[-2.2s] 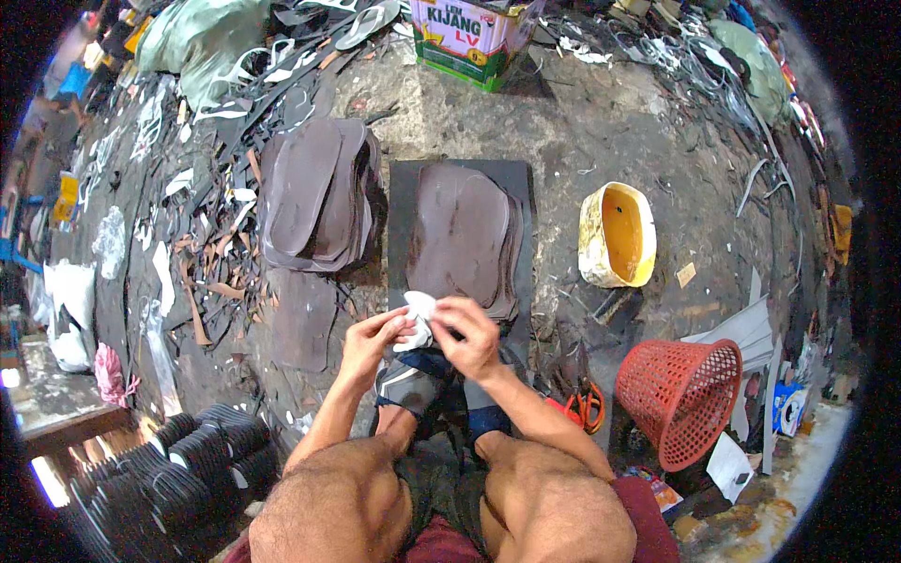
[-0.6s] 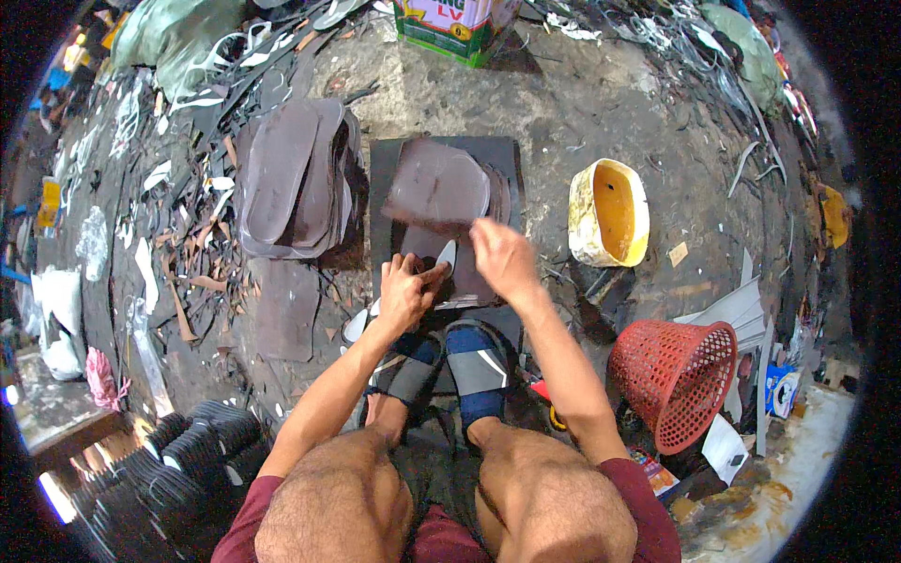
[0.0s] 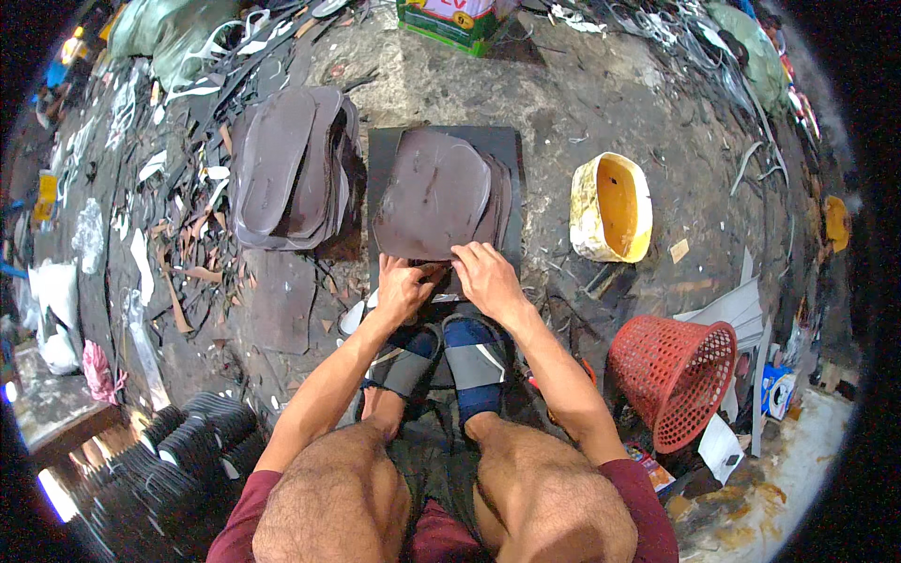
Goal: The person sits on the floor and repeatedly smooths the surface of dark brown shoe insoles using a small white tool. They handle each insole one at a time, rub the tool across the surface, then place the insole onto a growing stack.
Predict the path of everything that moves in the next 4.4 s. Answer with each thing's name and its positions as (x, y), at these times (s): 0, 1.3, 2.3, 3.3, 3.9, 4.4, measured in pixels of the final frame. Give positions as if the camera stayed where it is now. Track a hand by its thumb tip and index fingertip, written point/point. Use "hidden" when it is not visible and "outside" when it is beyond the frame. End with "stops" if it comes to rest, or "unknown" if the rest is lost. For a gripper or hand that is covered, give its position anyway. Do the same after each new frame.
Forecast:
dark brown insole sheet: (431, 197) (440, 201) (271, 167) (281, 158) stops
dark brown insole sheet: hidden hidden (446, 219) (491, 99) (450, 204) (469, 134)
small white teardrop piece: hidden hidden hidden (369, 287) (356, 298) (448, 243)
left hand: (434, 283)/(438, 264) (409, 245)/(396, 219) (268, 190)/(251, 159) (370, 304)/(363, 280) (360, 307)/(359, 286) (445, 263)/(441, 251)
right hand: (459, 262)/(458, 249) (445, 258)/(445, 242) (495, 248)/(487, 228) (473, 163)/(481, 163) (416, 297)/(410, 277) (509, 194)/(503, 192)

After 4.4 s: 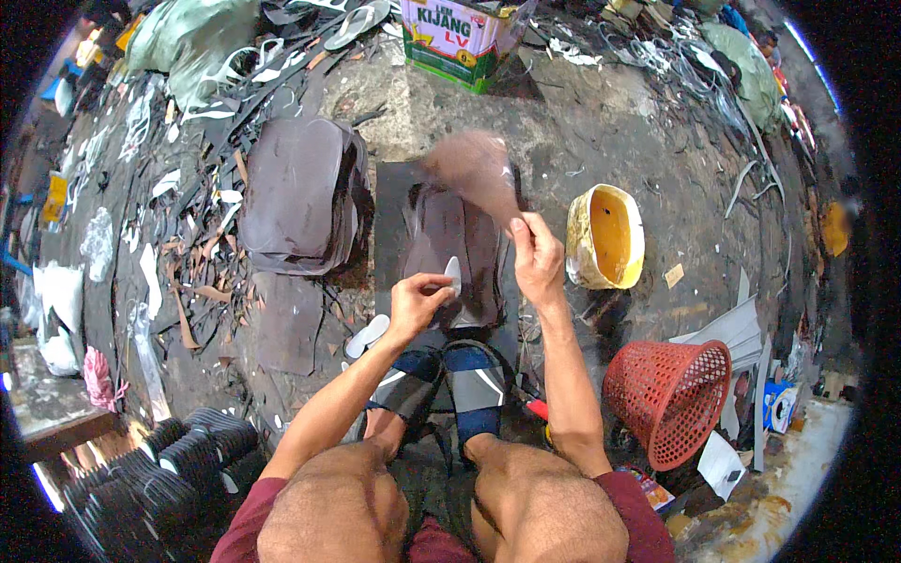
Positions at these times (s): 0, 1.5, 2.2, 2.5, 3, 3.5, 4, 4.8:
dark brown insole sheet: (474, 172) (446, 229) (444, 264) (450, 268) (460, 239) (456, 235) (466, 202) (448, 227)
small white teardrop piece: (453, 274) (451, 295) hidden hidden hidden hidden hidden hidden
small white teardrop piece: hidden hidden hidden hidden (407, 308) (444, 322) (447, 286) (453, 289)
left hand: (450, 293)/(447, 282) (453, 316)/(443, 301) (427, 305)/(411, 281) (422, 296)/(409, 260) (409, 318)/(394, 300) (435, 336)/(431, 327) (449, 298)/(452, 286) (440, 313)/(453, 287)
right hand: (511, 228)/(505, 227) (462, 289)/(462, 281) (471, 280)/(469, 264) (489, 292)/(526, 250) (494, 238)/(532, 219) (446, 314)/(441, 302) (503, 244)/(501, 245) (472, 287)/(473, 278)

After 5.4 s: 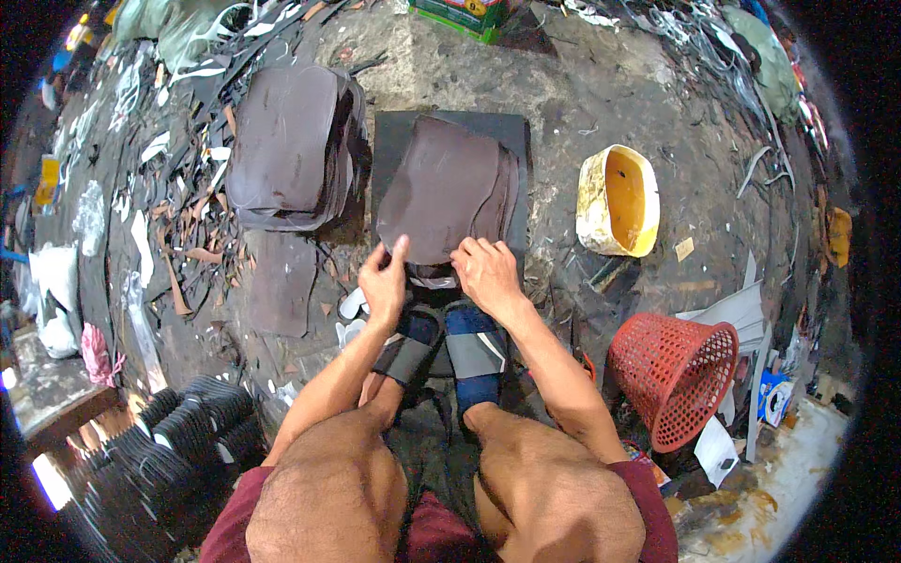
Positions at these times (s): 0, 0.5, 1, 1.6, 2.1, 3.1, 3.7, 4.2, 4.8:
dark brown insole sheet: (439, 191) (366, 170) (270, 139) stops
narrow dark brown insole: hidden hidden (445, 207) (616, 237) (455, 184) (455, 184) (458, 183) (464, 149) (460, 190)
small white teardrop piece: hidden (371, 288) (371, 288) (373, 285) (377, 277) (436, 224) (450, 225) (447, 236) (441, 237)
left hand: (414, 246)/(405, 249) (355, 212)/(319, 190) (265, 198)/(235, 194) (364, 300)/(354, 282) (384, 287)/(372, 266) (436, 241)/(431, 225) (444, 233)/(443, 221) (441, 252)/(442, 238) (442, 257)/(445, 239)
right hand: (459, 267)/(459, 258) (481, 244)/(486, 216) (445, 274)/(445, 265) (663, 296)/(656, 227) (449, 237)/(451, 215) (477, 259)/(463, 233) (471, 251)/(483, 223) (495, 200)/(492, 182) (482, 234)/(483, 215)

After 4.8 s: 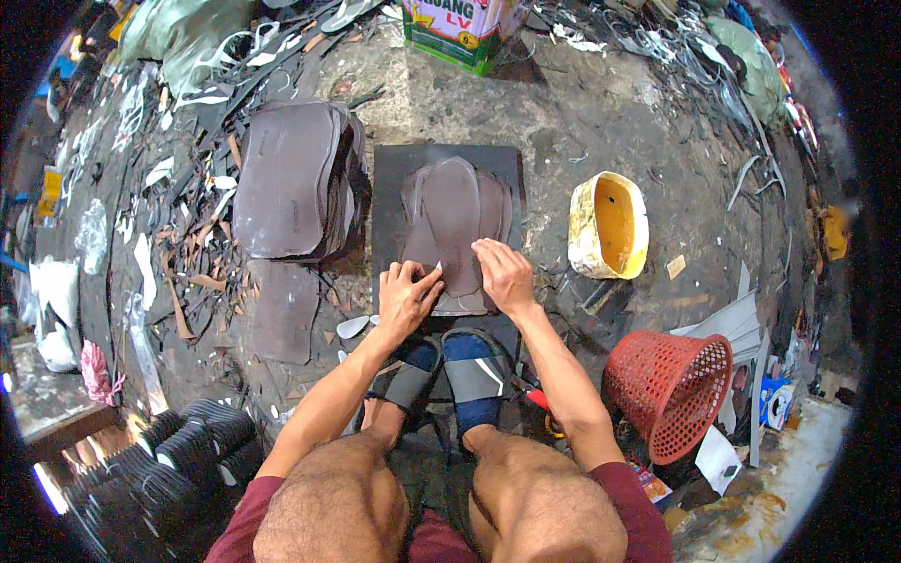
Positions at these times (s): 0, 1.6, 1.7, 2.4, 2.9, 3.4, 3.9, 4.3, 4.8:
narrow dark brown insole: (453, 222) (454, 225) (455, 227) (457, 237) (440, 236) (266, 173) stops
dark brown insole sheet: hidden hidden hidden hidden hidden (459, 237) (451, 232) (495, 188) (441, 210)
small white teardrop piece: (352, 327) (352, 327) (352, 327) (352, 327) (352, 327) (352, 327) (348, 324) (349, 305) (386, 311)
left hand: (438, 286)/(440, 269) (434, 298)/(434, 284) (437, 300)/(436, 287) (440, 274)/(427, 241) (414, 262)/(401, 221) (286, 246)/(261, 224) (347, 332)/(343, 322) (354, 310)/(352, 306) (377, 316)/(374, 296)
right hand: (475, 263)/(476, 245) (456, 289)/(454, 276) (454, 285)/(453, 273) (470, 271)/(474, 256) (440, 290)/(452, 247) (434, 318)/(438, 296) (432, 299)/(434, 296) (558, 163)/(556, 166) (411, 317)/(411, 309)

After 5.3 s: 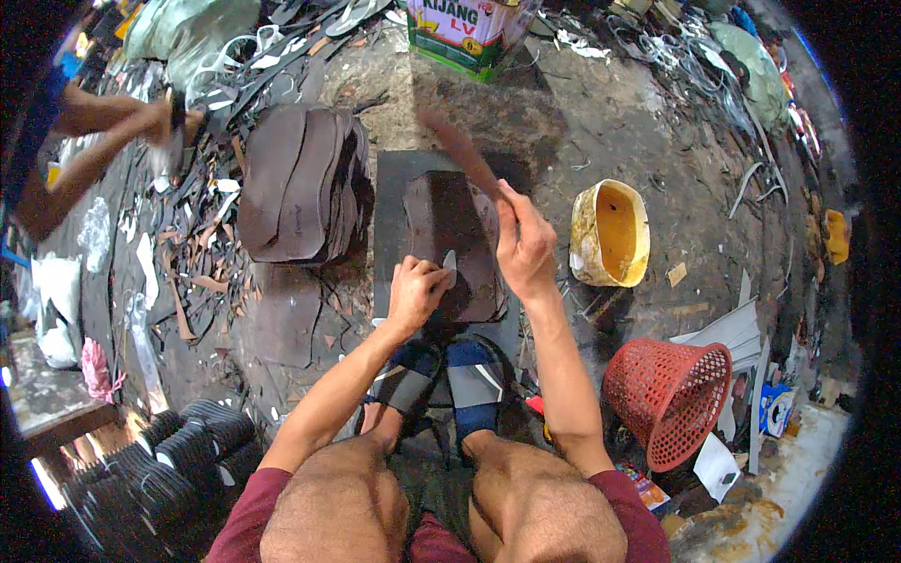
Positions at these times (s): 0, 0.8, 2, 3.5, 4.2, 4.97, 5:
dark brown insole sheet: (462, 155) (449, 213) (455, 234) (459, 209) (440, 230) (439, 237) (437, 237)
left hand: (442, 288)/(451, 273) (440, 303)/(451, 282) (443, 278)/(429, 253) (435, 304)/(438, 293) (443, 299)/(448, 281) (449, 312)/(445, 296) (447, 309)/(441, 292)
right hand: (498, 212)/(495, 200) (470, 278)/(471, 268) (480, 273)/(482, 258) (481, 266)/(483, 258) (463, 292)/(464, 275) (465, 298)/(465, 288) (464, 300)/(464, 290)

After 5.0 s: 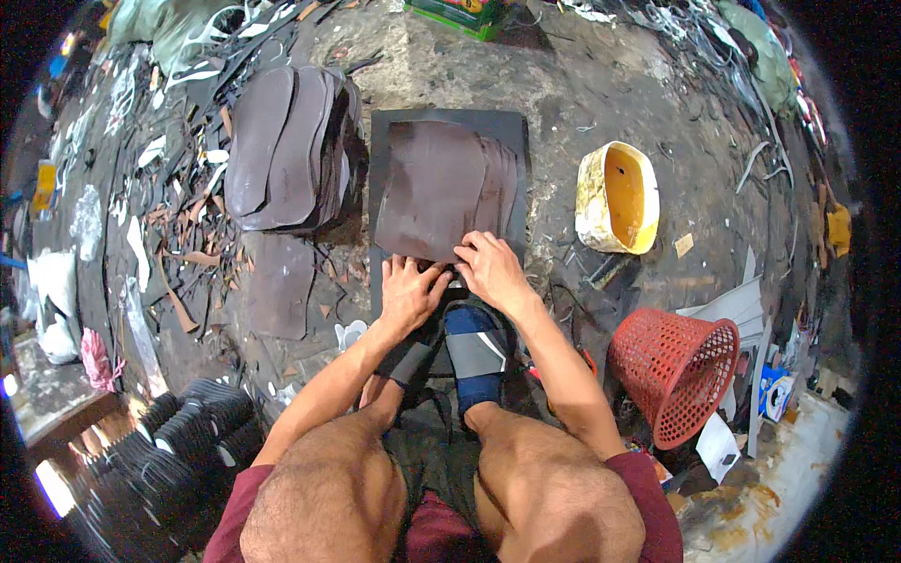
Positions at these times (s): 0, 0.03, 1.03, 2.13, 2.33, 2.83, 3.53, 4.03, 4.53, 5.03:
dark brown insole sheet: (431, 191) (429, 192) (266, 143) stops
dark brown insole sheet: hidden hidden (451, 193) (451, 193) (462, 180) (437, 177) (439, 187) (436, 189) (442, 190) (448, 224)
small white teardrop piece: hidden hidden (353, 330) (399, 293) (418, 251) hidden hidden hidden hidden hidden
left hand: (444, 271)/(440, 254) (442, 267)/(434, 250) (295, 266)/(261, 259) (397, 303)/(384, 288) (413, 264)/(407, 252) (441, 267)/(441, 250) (434, 270)/(440, 247) (448, 280)/(443, 262) (416, 240)/(398, 216) (418, 261)/(411, 237)
right hand: (460, 255)/(460, 245) (459, 257)/(459, 247) (466, 231)/(467, 222) (436, 286)/(440, 262) (499, 224)/(498, 227) (452, 251)/(453, 239) (457, 260)/(457, 248) (454, 261)/(457, 252) (441, 262)/(447, 243) (481, 249)/(477, 218)

